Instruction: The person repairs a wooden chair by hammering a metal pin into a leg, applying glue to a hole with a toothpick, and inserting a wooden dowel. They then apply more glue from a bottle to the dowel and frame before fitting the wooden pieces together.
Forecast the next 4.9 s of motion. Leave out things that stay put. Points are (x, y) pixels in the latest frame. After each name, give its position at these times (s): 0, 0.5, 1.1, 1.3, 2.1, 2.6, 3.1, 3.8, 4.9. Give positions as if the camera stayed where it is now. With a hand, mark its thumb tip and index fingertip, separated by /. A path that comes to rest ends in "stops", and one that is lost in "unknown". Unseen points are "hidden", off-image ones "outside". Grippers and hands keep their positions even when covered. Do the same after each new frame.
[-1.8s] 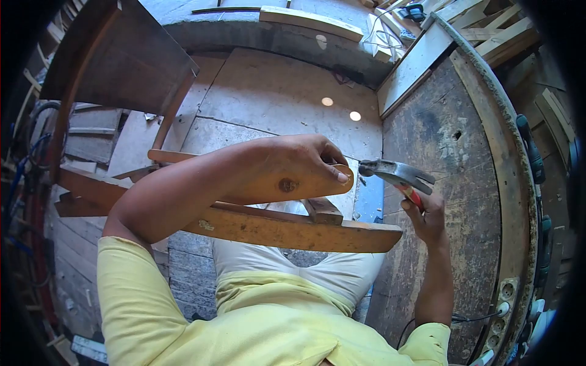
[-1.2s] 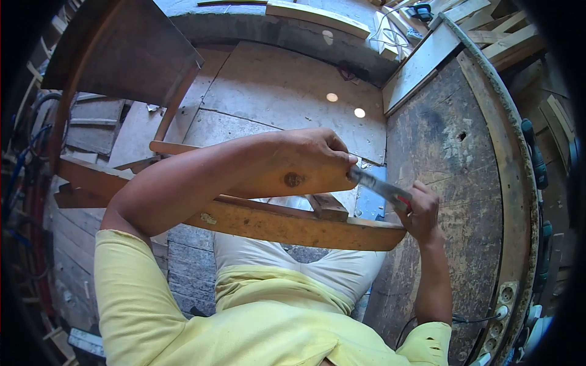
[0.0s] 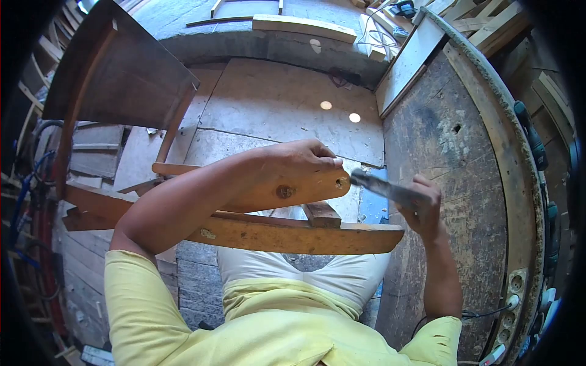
wooden folding chair: (229, 210) (217, 216) (206, 231) (214, 208) (297, 187) (291, 162) (195, 186) (185, 195) (167, 159)
claw hammer with red handle: (394, 190) (388, 178) (337, 219) (329, 222) (329, 222) (329, 222) (329, 222) hidden hidden
left hand: (342, 163)/(338, 172) (343, 166)/(338, 175) (347, 190)/(346, 171) (352, 191)/(348, 170) (300, 134)/(313, 128) (340, 157)/(351, 140) (352, 159)/(353, 154) (115, 158)/(124, 152) unknown
right hand: (392, 197)/(403, 194) (399, 182)/(408, 187) (339, 222)/(349, 224) (376, 196)/(376, 198) (354, 146)/(332, 116) (376, 148)/(370, 110) (410, 131)/(395, 113) unknown

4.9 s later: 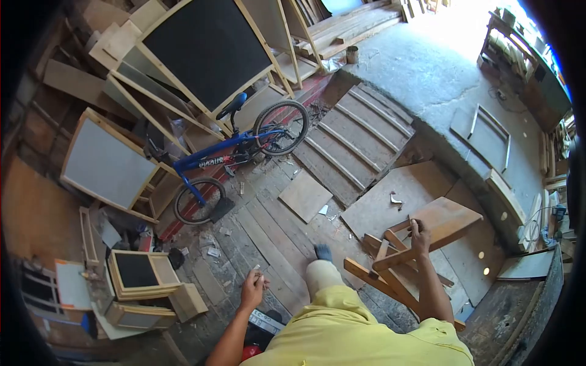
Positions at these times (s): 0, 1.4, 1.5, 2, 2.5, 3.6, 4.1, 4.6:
wooden folding chair: (412, 256) (409, 268) (409, 268) (409, 268) (409, 268) (409, 268) (406, 273) (419, 283)
round can of brown filler powder: (352, 55) (352, 55) (352, 54) (358, 61) (342, 130) (278, 325) outside outside
thin wooden stick: (257, 269) hidden hidden hidden hidden (338, 308) hidden hidden
left hand: (262, 276)/(262, 275) (347, 50)/(346, 52) (351, 50)/(349, 52) (356, 56)/(354, 59) (335, 117)/(337, 123) (335, 307)/(337, 310) (406, 297)/(404, 294) (440, 314)/(441, 309)
right hand: (413, 221)/(410, 223) (368, 88)/(366, 92) (370, 94)/(369, 99) (349, 112)/(345, 114) (288, 165)/(286, 167) (261, 324)/(260, 324) outside outside

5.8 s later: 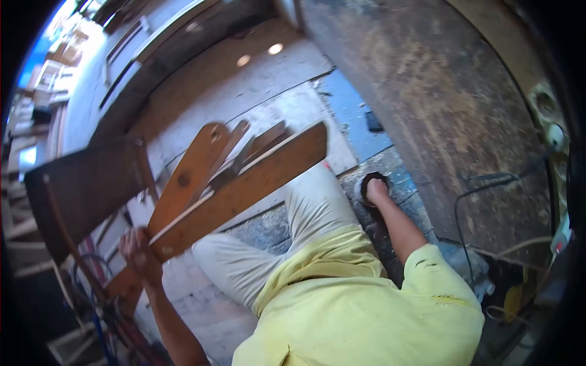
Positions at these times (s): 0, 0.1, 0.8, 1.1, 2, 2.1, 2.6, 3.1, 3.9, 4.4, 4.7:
wooden folding chair: (169, 220) (171, 219) (178, 221) (182, 216) (191, 214) (191, 213) (190, 212) (187, 210) stops
right hand: (370, 188)/(371, 189) (370, 192)/(372, 190) (368, 189)/(373, 185) (343, 98)/(346, 96) (211, 135)/(198, 129) (211, 134)/(199, 129) (229, 135)/(198, 132) (229, 136)/(204, 131) (224, 152)/(208, 140) (224, 151)/(200, 140) (228, 148)/(204, 140)

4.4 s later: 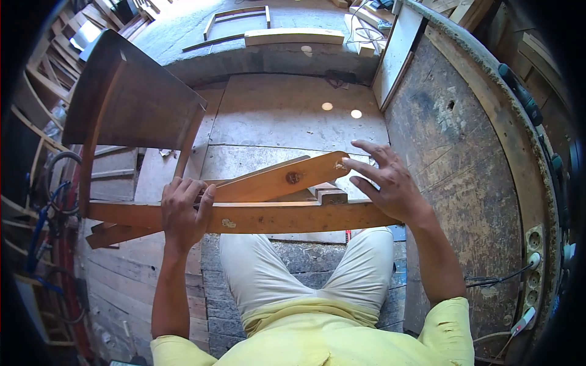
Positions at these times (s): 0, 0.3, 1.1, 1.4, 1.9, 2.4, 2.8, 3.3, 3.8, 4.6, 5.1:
wooden folding chair: (224, 195) (224, 194) (224, 196) (227, 195) (227, 192) (228, 190) (225, 194) (231, 199) (223, 257) (184, 226) (194, 209)
thin wooden stick: hidden hidden hidden hidden hidden (205, 186) hidden hidden hidden (377, 197) (356, 163)
right hand: (355, 182)/(347, 163) (357, 181)/(347, 164) (375, 168)/(374, 158) (355, 180)/(350, 164) (377, 169)/(377, 157) (375, 169)/(376, 157) (397, 172)/(398, 166) (394, 186)/(394, 172) (381, 233)/(386, 214) (396, 191)/(392, 189) (361, 163)/(364, 160)

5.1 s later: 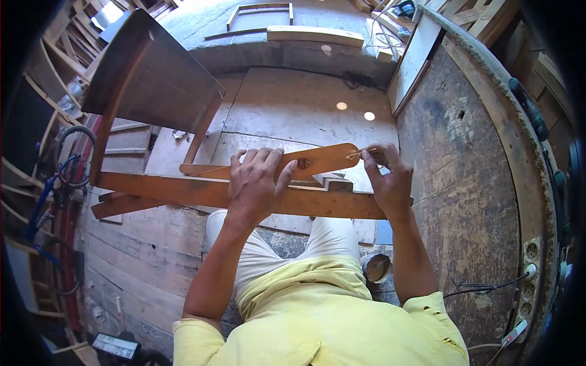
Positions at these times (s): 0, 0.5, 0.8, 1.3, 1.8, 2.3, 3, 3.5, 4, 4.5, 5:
wooden folding chair: (206, 181) (215, 177) (216, 178) (215, 179) (216, 177) (218, 175) (213, 172) (212, 172) (211, 173) (212, 171) (223, 175)
thin wooden stick: (363, 153) (367, 149) (384, 154) (376, 145) (365, 147) (366, 149) (368, 155) (365, 152) (368, 148) (372, 150) (393, 151)
right hand: (368, 153)/(370, 151) (381, 146)/(385, 135) (386, 143)/(386, 126) (364, 149)/(363, 144) (359, 150)/(358, 147) (364, 150)/(363, 146) (363, 156)/(362, 152) (362, 155)/(361, 150) (363, 152)/(361, 148) (364, 153)/(365, 150) (382, 152)/(382, 149)

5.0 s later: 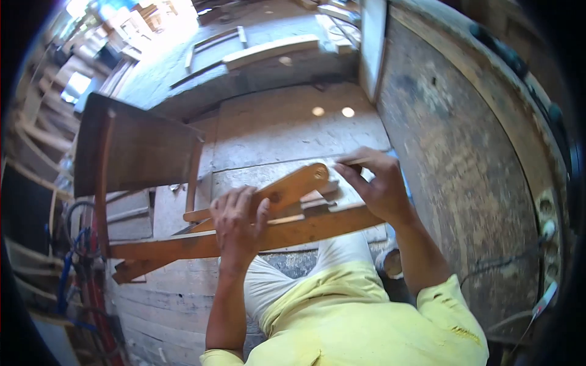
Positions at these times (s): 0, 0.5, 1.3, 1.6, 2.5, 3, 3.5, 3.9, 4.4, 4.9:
wooden folding chair: (201, 233) (280, 238) (203, 232) (199, 233) (190, 238) stops
thin wooden stick: (353, 162) (308, 170) (249, 182) stops
left hand: (265, 203)/(253, 190) (356, 199)/(359, 191) (246, 198)/(244, 195) stops
right hand: (341, 168)/(341, 164) (422, 202)/(422, 197) (387, 265)/(390, 263) (388, 266)/(393, 262) (323, 175)/(311, 172) (336, 188)/(313, 169) (337, 193)/(313, 176) (337, 192)/(315, 174) (334, 193)/(313, 177) (337, 193)/(318, 176)

